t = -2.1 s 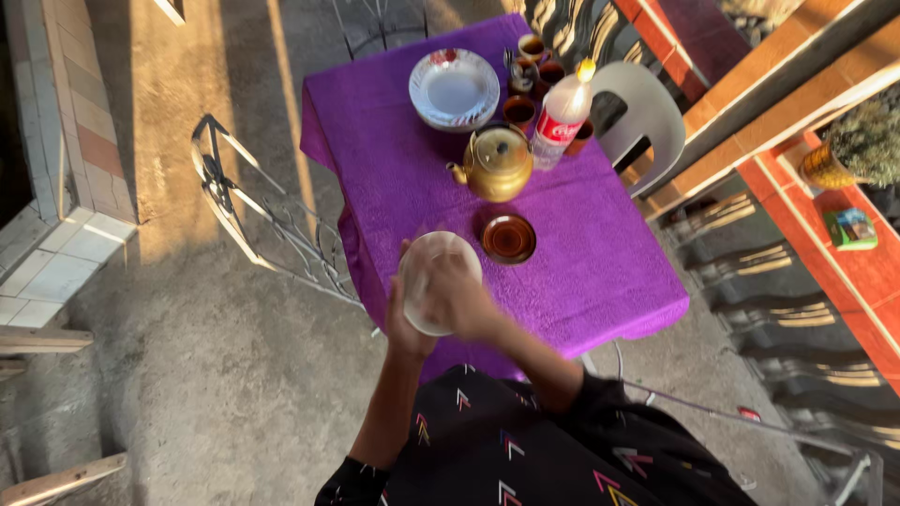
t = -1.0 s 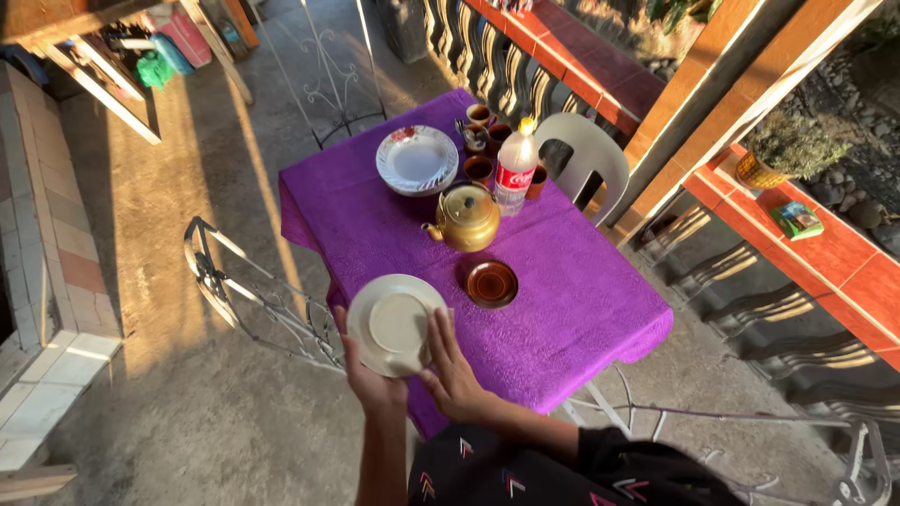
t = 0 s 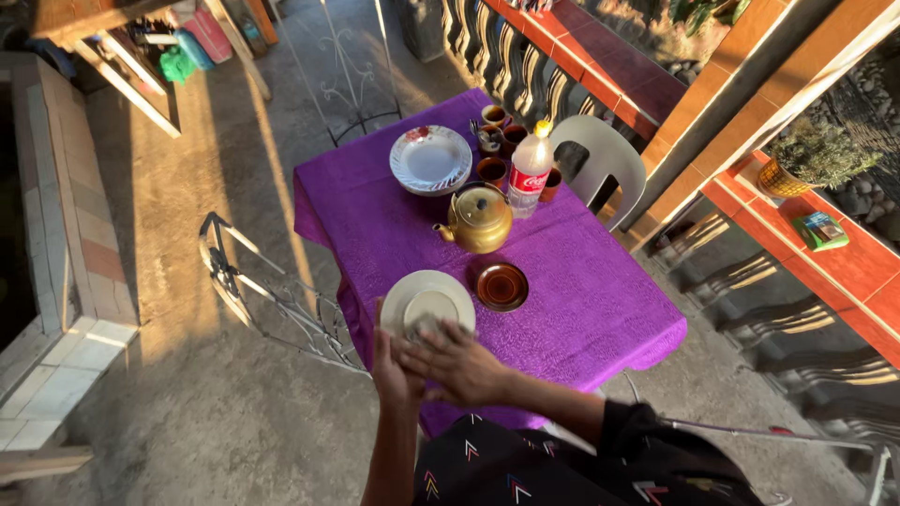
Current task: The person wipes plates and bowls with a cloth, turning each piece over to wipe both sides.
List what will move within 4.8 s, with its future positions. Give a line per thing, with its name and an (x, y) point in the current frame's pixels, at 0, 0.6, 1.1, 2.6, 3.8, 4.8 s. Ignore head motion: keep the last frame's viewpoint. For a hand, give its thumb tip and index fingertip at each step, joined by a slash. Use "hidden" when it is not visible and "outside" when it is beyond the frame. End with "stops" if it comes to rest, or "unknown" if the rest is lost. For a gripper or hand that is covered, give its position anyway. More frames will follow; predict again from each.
small cream saucer: (427, 318) (431, 334) (419, 302) (443, 331) (420, 316) (410, 365)
small whitish wiping cloth: (423, 329) (444, 289) hidden hidden (431, 301) hidden
left hand: (374, 329)/(384, 300) (381, 337)/(411, 323) (354, 315)/(383, 301) (393, 319)/(419, 301) (373, 315)/(390, 290) (360, 379)/(375, 345)
right hand: (426, 403)/(401, 359) (411, 327)/(401, 275) (413, 389)/(418, 342) (413, 324)/(398, 303) (427, 299)/(426, 257) (403, 351)/(379, 312)

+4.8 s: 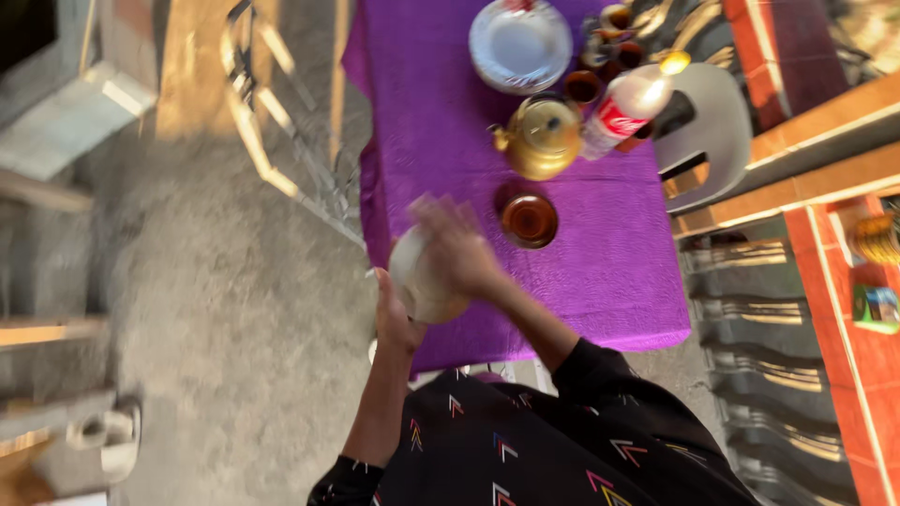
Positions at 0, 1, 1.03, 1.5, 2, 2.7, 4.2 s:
small cream saucer: (427, 277) (174, 300) (169, 299) (119, 220) (164, 42) outside outside
small whitish wiping cloth: hidden (190, 335) (197, 339) (130, 263) (206, 126) outside (419, 11)
left hand: (375, 269)/(402, 242) (109, 330)/(152, 285) (110, 328)/(155, 283) (56, 254)/(104, 221) (109, 56)/(155, 44) outside outside/(469, 37)
right hand: (427, 261)/(419, 211) (197, 356)/(174, 317) (195, 344)/(172, 307) (142, 281)/(120, 239) (156, 90)/(152, 50) (254, 5)/outside (409, 11)/(430, 30)

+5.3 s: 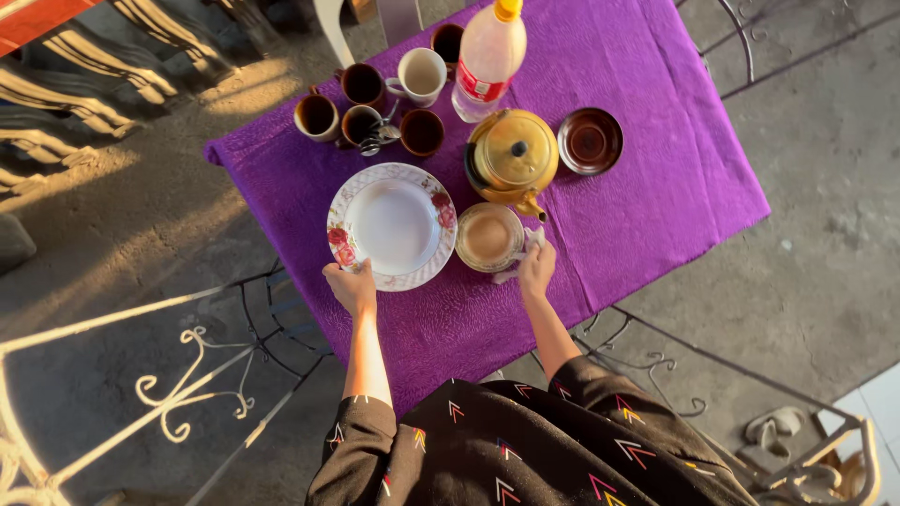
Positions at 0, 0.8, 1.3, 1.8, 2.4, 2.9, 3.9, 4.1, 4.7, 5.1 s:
small cream saucer: (488, 236) (508, 255) stops
white plate with red flowers: (391, 226) (347, 344) (427, 423) (494, 459) outside outside outside outside outside outside
small whitish wiping cloth: (522, 256) (363, 361) (423, 368) (455, 481) (567, 498) outside outside outside outside outside
left hand: (369, 258)/(339, 264) (295, 374)/(292, 340) (346, 420)/(373, 393) (413, 443)/(438, 417) outside/(497, 479) (465, 499)/(486, 475) outside outside outside outside
right hand: (536, 236)/(534, 230) (370, 396)/(366, 345) (410, 426)/(419, 378) outside/(445, 479) outside/(580, 503) outside outside outside outside outside

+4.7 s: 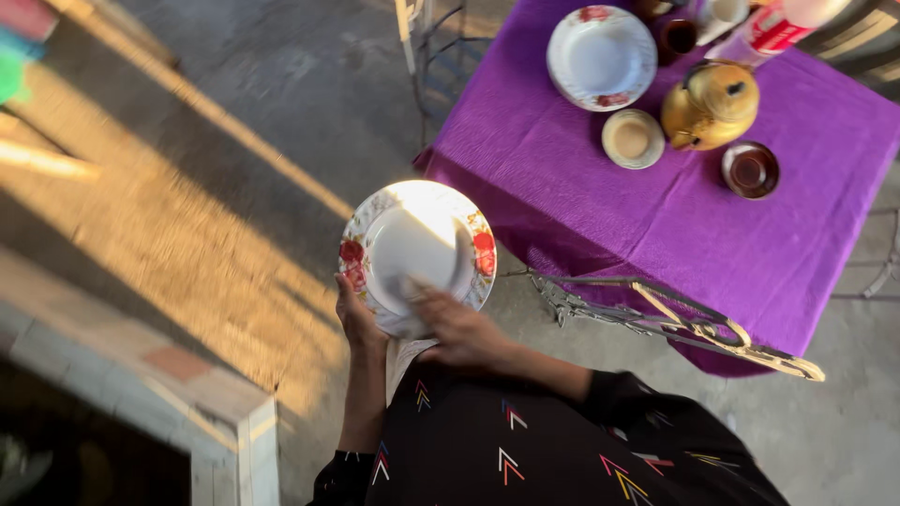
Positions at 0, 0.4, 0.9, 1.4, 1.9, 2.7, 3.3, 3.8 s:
white plate with red flowers: (418, 259) (477, 325) (576, 400) (726, 412) (810, 358) (830, 235) (757, 218) (757, 250)
small whitish wiping cloth: (412, 292) (459, 399) (595, 450) (761, 413) (840, 329) (850, 169) (830, 267) (826, 208)
left hand: (339, 276)/(365, 258) (405, 366)/(422, 341) (504, 415)/(518, 391) (664, 406)/(674, 393) (749, 342)/(744, 330) (764, 242)/(758, 230) (737, 298)/(714, 267) (741, 323)/(720, 295)
right hand: (426, 349)/(419, 293) (478, 454)/(459, 395) (611, 499)/(596, 441) (761, 447)/(771, 398) (819, 376)/(843, 331) (838, 236)/(843, 185) outside/(837, 284) (831, 231)/(823, 179)

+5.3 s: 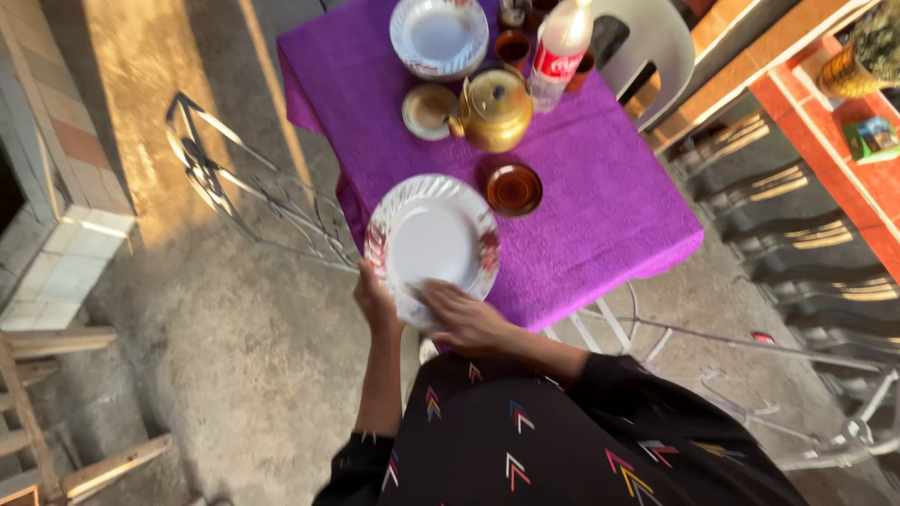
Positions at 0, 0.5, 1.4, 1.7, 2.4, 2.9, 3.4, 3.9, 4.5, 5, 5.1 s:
white plate with red flowers: (432, 250) (433, 249) (415, 228) (413, 232) (408, 231) (440, 257) (415, 240) (422, 242) (466, 258) (461, 264) (465, 267)
small whitish wiping cloth: (416, 298) (472, 245) (458, 229) (455, 244) (463, 237) (417, 190) (460, 246) (446, 276) (425, 235) (425, 237) (466, 180)
left hand: (365, 265)/(389, 261) (364, 263)/(388, 258) (342, 258)/(364, 245) (335, 266)/(357, 257) (336, 259)/(359, 255) (362, 259)/(388, 248) (337, 254)/(362, 240) (341, 249)/(365, 236) (407, 263)/(416, 282) (385, 264)/(424, 256) (393, 264)/(426, 255)
right hand: (426, 329)/(418, 278) (459, 276)/(467, 232) (461, 258)/(469, 215) (463, 282)/(453, 237) (449, 275)/(466, 221) (415, 248)/(413, 192) (463, 276)/(453, 235) (455, 292)/(437, 277) (437, 297)/(433, 254) (438, 293)/(418, 252) (451, 244)/(438, 221)

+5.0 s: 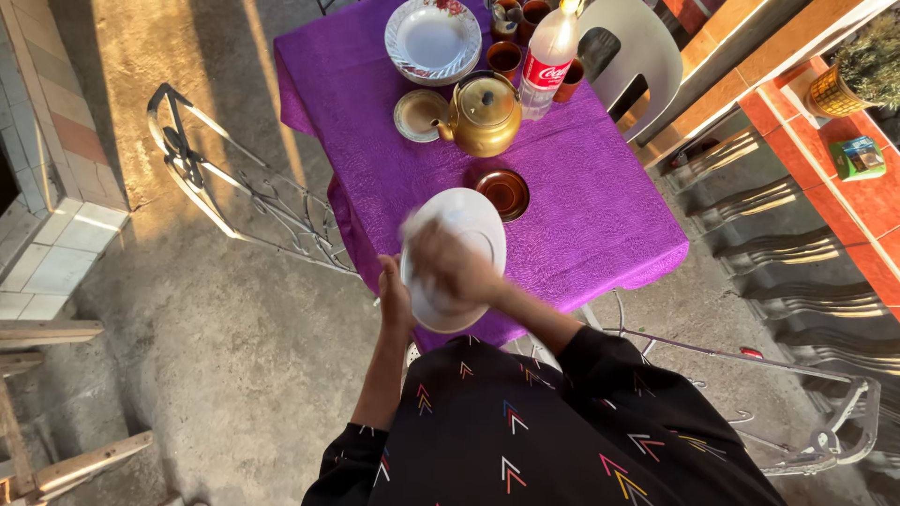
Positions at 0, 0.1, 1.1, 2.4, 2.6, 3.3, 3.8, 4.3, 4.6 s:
white plate with red flowers: (454, 260) (458, 262) (427, 234) (471, 268) (482, 260) (478, 263) (470, 271) (486, 267) (488, 266)
small whitish wiping cloth: (419, 232) (461, 176) (408, 261) (443, 265) (444, 268) (476, 249) (448, 262) (475, 271) (482, 274)
left hand: (379, 257)/(418, 251) (387, 258)/(419, 250) (357, 256)/(383, 241) (441, 270)/(445, 262) (446, 271)/(454, 267) (433, 274)/(442, 264) (423, 271)/(440, 259) (456, 286)/(451, 289) (480, 324)/(474, 312)
right hand: (430, 288)/(412, 246) (444, 239)/(432, 216) (420, 305)/(410, 276) (467, 273)/(470, 269) (478, 276)/(479, 267) (474, 274)/(480, 246) (453, 286)/(454, 260) (488, 303)/(492, 284) (512, 343)/(513, 324)

